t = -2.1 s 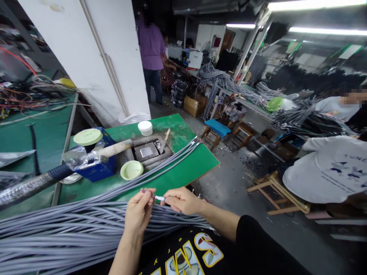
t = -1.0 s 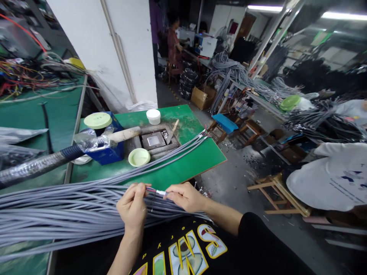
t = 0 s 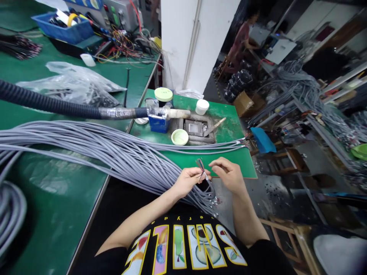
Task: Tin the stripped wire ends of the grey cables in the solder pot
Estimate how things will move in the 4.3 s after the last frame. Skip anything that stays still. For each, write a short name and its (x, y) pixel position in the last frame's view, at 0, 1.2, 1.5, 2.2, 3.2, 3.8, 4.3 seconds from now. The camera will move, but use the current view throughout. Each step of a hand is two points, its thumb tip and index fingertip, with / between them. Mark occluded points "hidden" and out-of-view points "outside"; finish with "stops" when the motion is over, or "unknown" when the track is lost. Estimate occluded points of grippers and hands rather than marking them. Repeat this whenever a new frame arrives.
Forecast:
grey cable with stripped wire ends: (206, 177) (204, 179) (201, 175) (201, 174) (197, 173) stops
left hand: (207, 175)/(209, 175) (209, 183)/(210, 188) (205, 178)/(207, 181) (205, 176)/(206, 182) (201, 176)/(204, 179) stops
right hand: (211, 167)/(209, 168) (200, 163)/(200, 172) (208, 152)/(206, 159) (202, 160)/(205, 170) (199, 158)/(199, 160) (200, 157)/(200, 161) (215, 148)/(214, 153)

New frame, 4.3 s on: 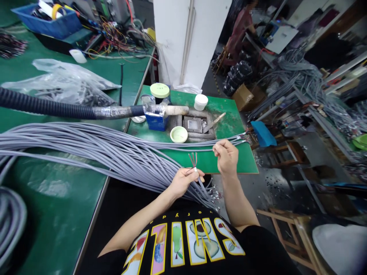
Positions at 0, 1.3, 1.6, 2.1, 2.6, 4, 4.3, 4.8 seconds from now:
grey cable with stripped wire ends: (196, 170) (200, 171) (200, 168) (200, 173) (189, 159) hidden (201, 136) (195, 141)
left hand: (200, 173)/(204, 176) (204, 174)/(202, 172) (204, 173)/(201, 170) (199, 163)/(199, 164) (189, 156)/(194, 159) (163, 159)/(167, 153) stops
right hand: (215, 145)/(214, 150) (214, 144)/(213, 152) (198, 156)/(200, 161) (208, 162)/(203, 159) (192, 170)/(186, 165) unknown

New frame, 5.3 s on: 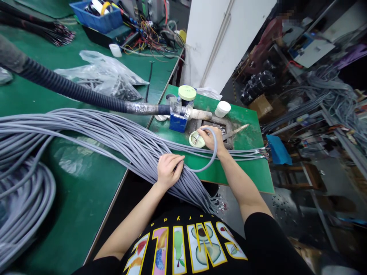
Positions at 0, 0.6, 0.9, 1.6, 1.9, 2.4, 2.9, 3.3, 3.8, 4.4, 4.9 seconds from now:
grey cable with stripped wire ends: (216, 149) (233, 136) (230, 133) (247, 165) (221, 180) (222, 191) (219, 193) (216, 195) (217, 193) (214, 192) (212, 192)
left hand: (182, 162)/(185, 157) (180, 162)/(184, 157) (180, 162)/(184, 158) (184, 163)/(187, 159) (216, 181)/(220, 176) (223, 189)/(222, 190) (219, 189)/(220, 191) (214, 189)/(216, 189) (217, 187)/(216, 191) (213, 183)/(210, 191) (211, 181)/(207, 189)
right hand: (199, 129)/(198, 132) (224, 118)/(221, 121) (221, 117)/(219, 120) (232, 147)/(229, 141) (223, 193)/(221, 190) (223, 203)/(223, 201) (222, 207)/(217, 204) (221, 209)/(213, 207) (218, 204)/(217, 201) (216, 204)/(215, 200) (216, 204)/(213, 200)

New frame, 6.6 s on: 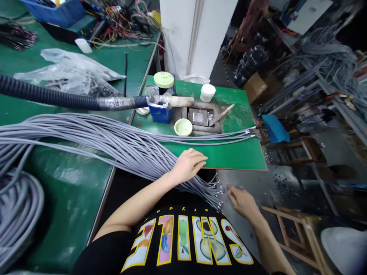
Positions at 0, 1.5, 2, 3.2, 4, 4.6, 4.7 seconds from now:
grey cable with stripped wire ends: hidden (202, 173) (204, 175) (199, 184) (202, 169) stops
left hand: (206, 163)/(209, 160) (208, 173)/(207, 177) (202, 163)/(199, 166) (196, 177)/(195, 178) (202, 164)/(199, 165) stops
right hand: (228, 191)/(224, 186) (204, 183)/(202, 189) (206, 180)/(200, 183) (199, 188)/(199, 194) (201, 171)/(197, 164) (201, 171)/(197, 168) (200, 173)/(199, 172)

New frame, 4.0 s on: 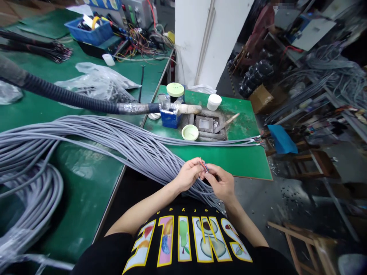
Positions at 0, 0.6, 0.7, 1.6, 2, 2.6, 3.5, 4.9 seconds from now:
grey cable with stripped wire ends: (207, 172) (206, 170) (207, 172) (204, 154) (208, 140) (210, 166) (216, 156) (210, 160)
left hand: (207, 166)/(204, 167) (203, 165)/(203, 166) (205, 166)/(204, 168) (194, 157)/(195, 159) (188, 154)/(189, 153) (185, 155)/(186, 155) stops
right hand: (206, 173)/(203, 167) (206, 174)/(202, 170) (205, 175)/(204, 175) (198, 155)/(199, 159) (193, 138)/(195, 142) (190, 133)/(193, 135) (209, 121)/(210, 122) (193, 130)/(195, 132)

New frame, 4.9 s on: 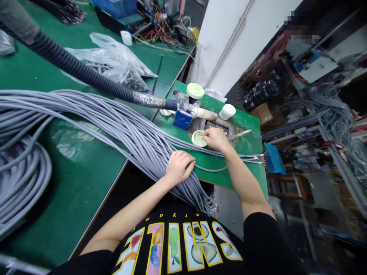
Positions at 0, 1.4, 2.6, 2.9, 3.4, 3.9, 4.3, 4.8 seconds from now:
grey cable with stripped wire ends: (217, 170) (233, 183) (224, 174) (225, 171) (232, 183) (217, 173) (214, 177) (205, 178)
left hand: (195, 162)/(196, 161) (203, 162)/(204, 160) (229, 176)/(233, 170) (229, 174)/(232, 172) (226, 177)/(228, 177) (222, 175)/(224, 175) (214, 173)/(216, 172) (205, 172)/(210, 170)
right hand: (205, 136)/(206, 138) (228, 148)/(231, 154) (226, 180)/(220, 183) (232, 171)/(232, 169) (251, 156)/(242, 159) (219, 163)/(216, 166) (225, 169)/(220, 167) (220, 177)/(216, 173)

